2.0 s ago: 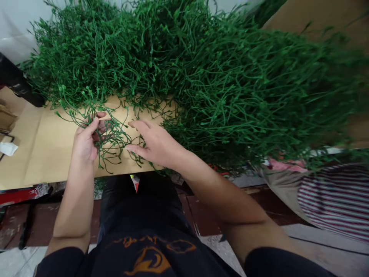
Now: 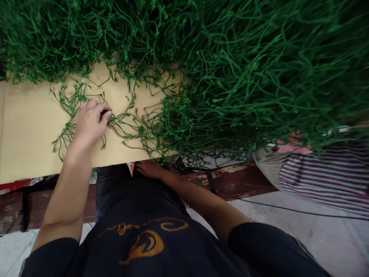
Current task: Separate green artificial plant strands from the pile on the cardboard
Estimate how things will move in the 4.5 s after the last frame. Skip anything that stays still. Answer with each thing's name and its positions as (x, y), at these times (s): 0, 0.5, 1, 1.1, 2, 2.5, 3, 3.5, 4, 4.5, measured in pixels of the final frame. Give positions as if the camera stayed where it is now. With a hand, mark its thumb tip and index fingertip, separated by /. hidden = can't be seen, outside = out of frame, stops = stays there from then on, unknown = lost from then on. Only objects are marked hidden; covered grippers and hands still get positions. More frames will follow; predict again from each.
loose tangle of green plant strands: (150, 135) (150, 135) (150, 135) (150, 122) (188, 122) (185, 130) stops
left hand: (110, 114)/(112, 114) (110, 114)/(112, 114) (110, 117)/(112, 115) (110, 117)/(112, 115) (112, 121)/(113, 116) (113, 120)/(114, 115) stops
right hand: (137, 170)/(135, 164) (154, 166)/(153, 159) (127, 166)/(119, 158) (137, 153)/(129, 145) (203, 146)/(192, 140) (217, 153)/(210, 148) (227, 151)/(220, 147) (234, 173)/(229, 174) (240, 177)/(256, 177) unknown

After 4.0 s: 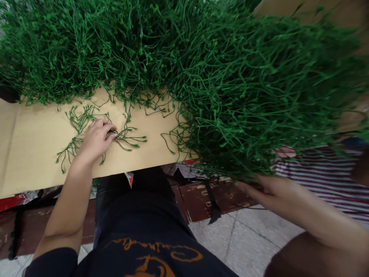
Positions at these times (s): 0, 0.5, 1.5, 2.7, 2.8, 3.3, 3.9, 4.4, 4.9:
bunch of green artificial plant strands: (86, 133) (88, 132) (88, 135) (83, 135) (83, 134) (81, 140) (73, 139) stops
left hand: (115, 134)/(117, 130) (116, 134)/(117, 129) (119, 133)/(119, 132) (108, 121)/(110, 125) (107, 120)/(110, 124) (105, 125)/(104, 131) (102, 123)/(104, 128) (106, 126)/(109, 128) (105, 125)/(107, 126)

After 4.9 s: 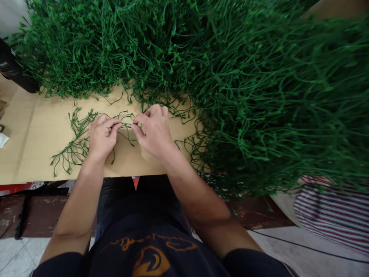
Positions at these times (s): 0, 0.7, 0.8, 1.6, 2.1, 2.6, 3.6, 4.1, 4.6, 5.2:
bunch of green artificial plant strands: (86, 137) (77, 139) (78, 140) (82, 140) (83, 139) (84, 139) (85, 139) (81, 139) (84, 141) (80, 140)
left hand: (120, 124)/(122, 125) (105, 117)/(105, 122) (108, 119)/(108, 123) (116, 123)/(117, 123) (117, 122)/(118, 125) (116, 127)/(117, 124) (119, 128)/(121, 130) (110, 121)/(109, 125) (118, 125)/(117, 129) (111, 120)/(109, 125)
right hand: (132, 125)/(133, 126) (125, 146)/(125, 153) (148, 126)/(147, 127) (120, 132)/(120, 125) (124, 125)/(123, 128) (119, 136)/(125, 135) (122, 131)/(128, 137) (136, 144)/(135, 148) (126, 129)/(127, 126) (115, 154)/(126, 166)

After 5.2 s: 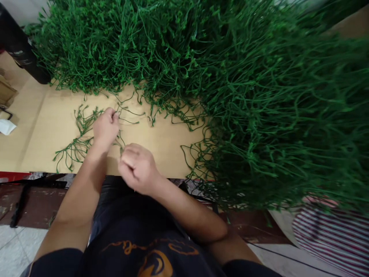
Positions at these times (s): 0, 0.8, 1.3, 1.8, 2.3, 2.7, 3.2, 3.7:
left hand: (119, 117)/(118, 122) (125, 118)/(121, 125) (125, 116)/(122, 124) (124, 118)/(121, 126) (127, 121)/(125, 127) (127, 121)/(126, 128) stops
right hand: (124, 152)/(133, 164) (139, 126)/(141, 118) (195, 113)/(210, 103) (160, 120)/(166, 106) (177, 131)/(183, 126) (149, 113)/(157, 100) (122, 96)/(127, 82) (126, 93)/(132, 89)

